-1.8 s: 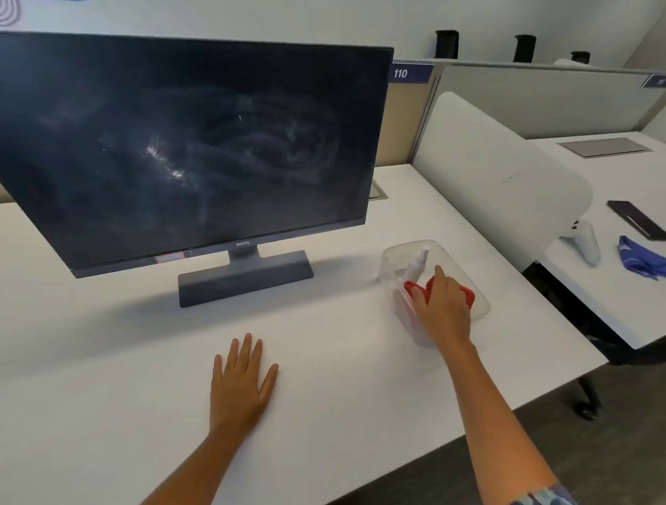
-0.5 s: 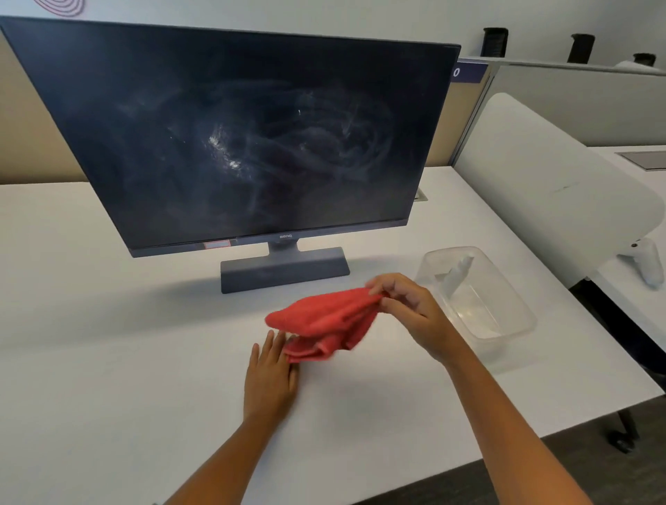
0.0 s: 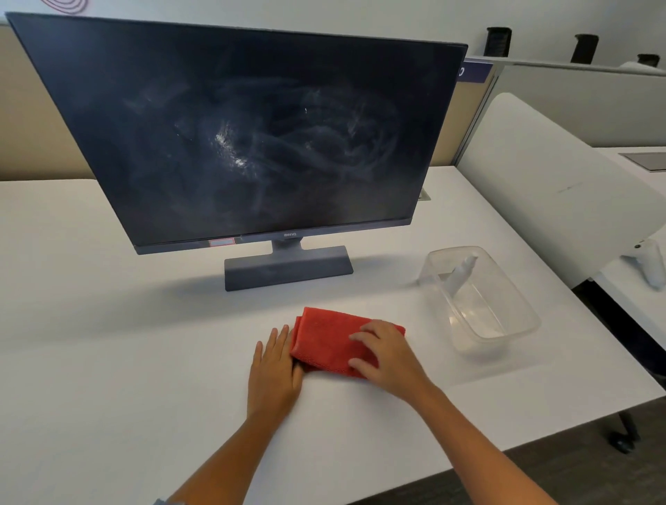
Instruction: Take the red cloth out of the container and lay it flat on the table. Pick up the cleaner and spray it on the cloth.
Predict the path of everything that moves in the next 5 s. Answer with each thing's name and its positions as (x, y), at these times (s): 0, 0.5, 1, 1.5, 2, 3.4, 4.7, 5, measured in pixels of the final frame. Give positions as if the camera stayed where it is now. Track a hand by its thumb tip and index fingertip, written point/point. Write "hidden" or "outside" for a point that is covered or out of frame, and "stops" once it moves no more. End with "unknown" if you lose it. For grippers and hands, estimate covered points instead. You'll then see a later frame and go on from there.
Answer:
red microfiber cloth: (338, 342) (334, 337) (342, 327) (348, 326) (351, 368) (336, 364) stops
small white spray bottle of cleaner: (459, 275) (459, 275) (459, 275) (459, 275) (459, 275) (461, 274) (348, 362) (353, 380)
left hand: (295, 356)/(291, 323) (294, 356)/(289, 326) (293, 357)/(289, 326) (294, 351)/(286, 325) (313, 356)/(299, 321) stops
right hand: (353, 361)/(354, 340) (342, 350)/(338, 342) (355, 272)/(349, 259) (325, 343)/(332, 312) (327, 382)/(326, 347) (451, 261)/(480, 257) (346, 327)/(326, 326) (343, 319)/(337, 364)

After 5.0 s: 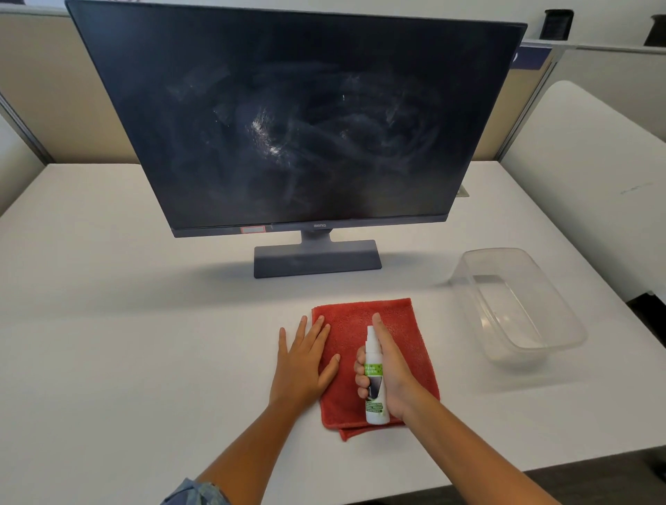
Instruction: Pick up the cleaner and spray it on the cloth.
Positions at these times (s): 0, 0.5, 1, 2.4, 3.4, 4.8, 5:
small white spray bottle of cleaner: (376, 379) (374, 371) (380, 379) (385, 415) (392, 408) (438, 315) (438, 315)
left hand: (336, 352)/(326, 320) (336, 352)/(326, 320) (338, 351)/(327, 320) (337, 353)/(326, 321) (337, 352)/(327, 321) (319, 349)/(317, 316) (320, 349)/(317, 317)
right hand: (369, 315)/(360, 361) (356, 321)/(361, 354) (364, 327)/(368, 358) (366, 361)/(373, 392) (385, 347)/(383, 382) (418, 310)/(459, 284) (417, 304)/(481, 276)

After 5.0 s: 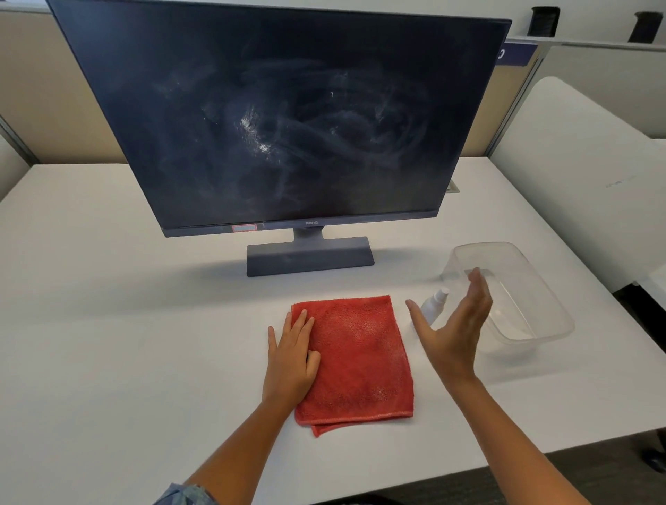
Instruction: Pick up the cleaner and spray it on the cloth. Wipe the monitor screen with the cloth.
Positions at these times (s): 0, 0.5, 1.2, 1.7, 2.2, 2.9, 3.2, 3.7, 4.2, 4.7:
red microfiber cloth: (354, 361) (354, 361) (338, 353) (288, 325) (150, 209) (184, 21) (181, 31) (225, 43) outside (160, 149)
left hand: (314, 346)/(311, 314) (311, 340)/(299, 307) (324, 324)/(321, 316) (296, 284)/(318, 280) (214, 143)/(213, 114) (146, 5)/outside outside (134, 32)/outside (116, 16)/outside (107, 4)/outside
right hand: (410, 298)/(472, 269) (338, 359)/(340, 327) (334, 354)/(341, 306) (329, 320)/(347, 325) (282, 251)/(284, 249) (266, 102)/(277, 95) (267, 117)/(281, 88) (282, 76)/(340, 67) (161, 65)/(213, 23) (186, 219)/(156, 185)

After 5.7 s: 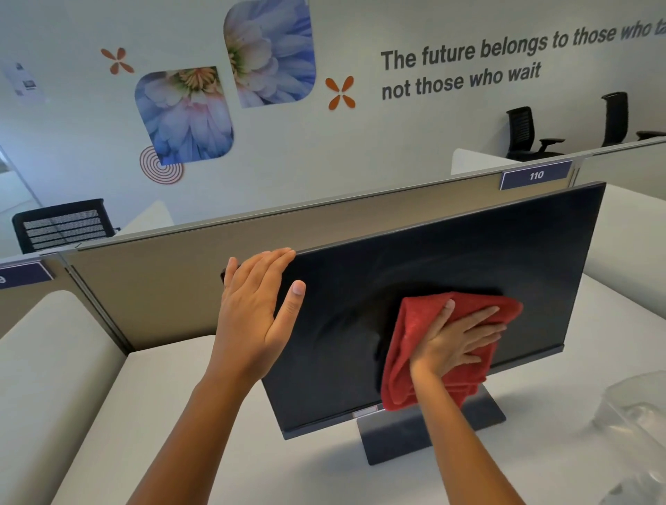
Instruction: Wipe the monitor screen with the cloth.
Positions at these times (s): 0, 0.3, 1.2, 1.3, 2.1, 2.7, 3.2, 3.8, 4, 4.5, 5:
red microfiber cloth: (442, 344) (346, 358) (384, 339) (405, 323) (542, 285) (385, 370) (447, 377) (529, 352) (504, 374) (552, 283) (493, 281)
left hand: (295, 279)/(294, 249) (297, 280)/(293, 251) (368, 287)/(340, 238) (369, 286)/(339, 239) (365, 266)/(338, 238) (368, 253)/(342, 232) (367, 257)/(345, 232) (361, 254)/(342, 233) (362, 255)/(342, 234) (365, 257)/(345, 232) (345, 288)/(324, 240)
right hand: (443, 298)/(484, 307) (291, 340)/(339, 306) (316, 330)/(342, 288) (344, 312)/(375, 272) (557, 234)/(590, 245) (333, 381)/(333, 343) (419, 360)/(435, 336) (534, 313)/(561, 321) (503, 340)/(530, 340) (548, 239)/(581, 232) (450, 255)/(490, 229)

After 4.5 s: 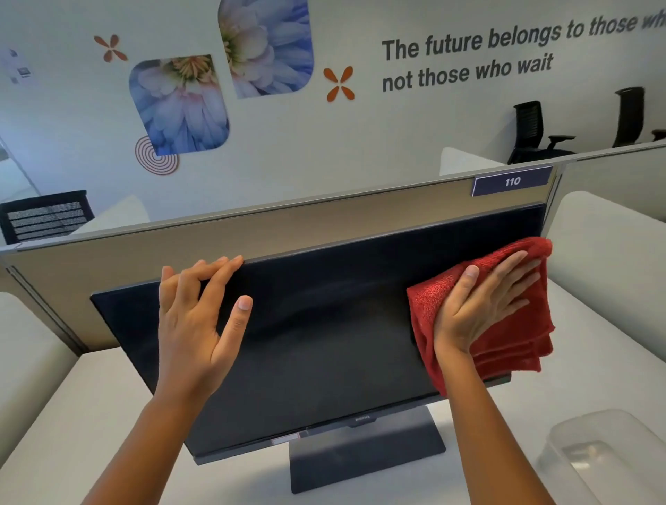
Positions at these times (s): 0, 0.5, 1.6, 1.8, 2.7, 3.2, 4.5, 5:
red microfiber cloth: (485, 314) (407, 314) (248, 389) (261, 420) (469, 347) (397, 271) hidden hidden
left hand: (241, 289)/(234, 256) (225, 320)/(208, 264) (134, 331)/(139, 277) (144, 332)/(147, 277) unknown
right hand: (480, 266)/(521, 258) (365, 281)/(410, 254) (175, 404)/(169, 364) (214, 431)/(199, 396) (533, 276)/(584, 256) (382, 220)/(439, 209) unknown

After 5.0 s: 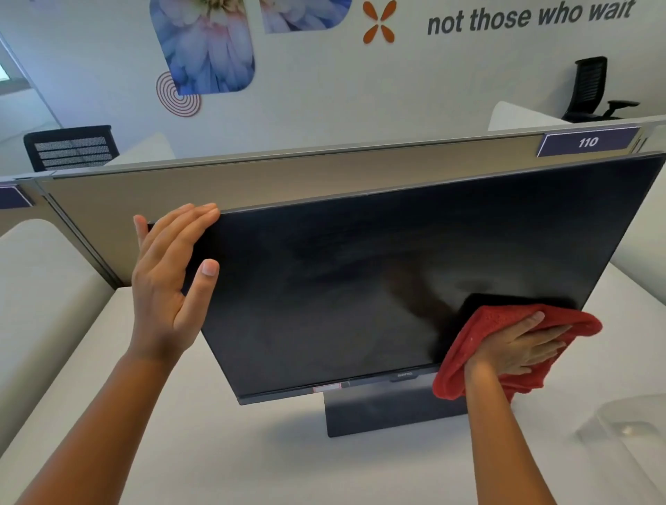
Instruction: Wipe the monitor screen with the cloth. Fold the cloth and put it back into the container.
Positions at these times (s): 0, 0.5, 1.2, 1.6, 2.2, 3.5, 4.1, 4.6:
red microfiber cloth: hidden hidden (306, 430) (242, 449) outside (396, 473) outside outside

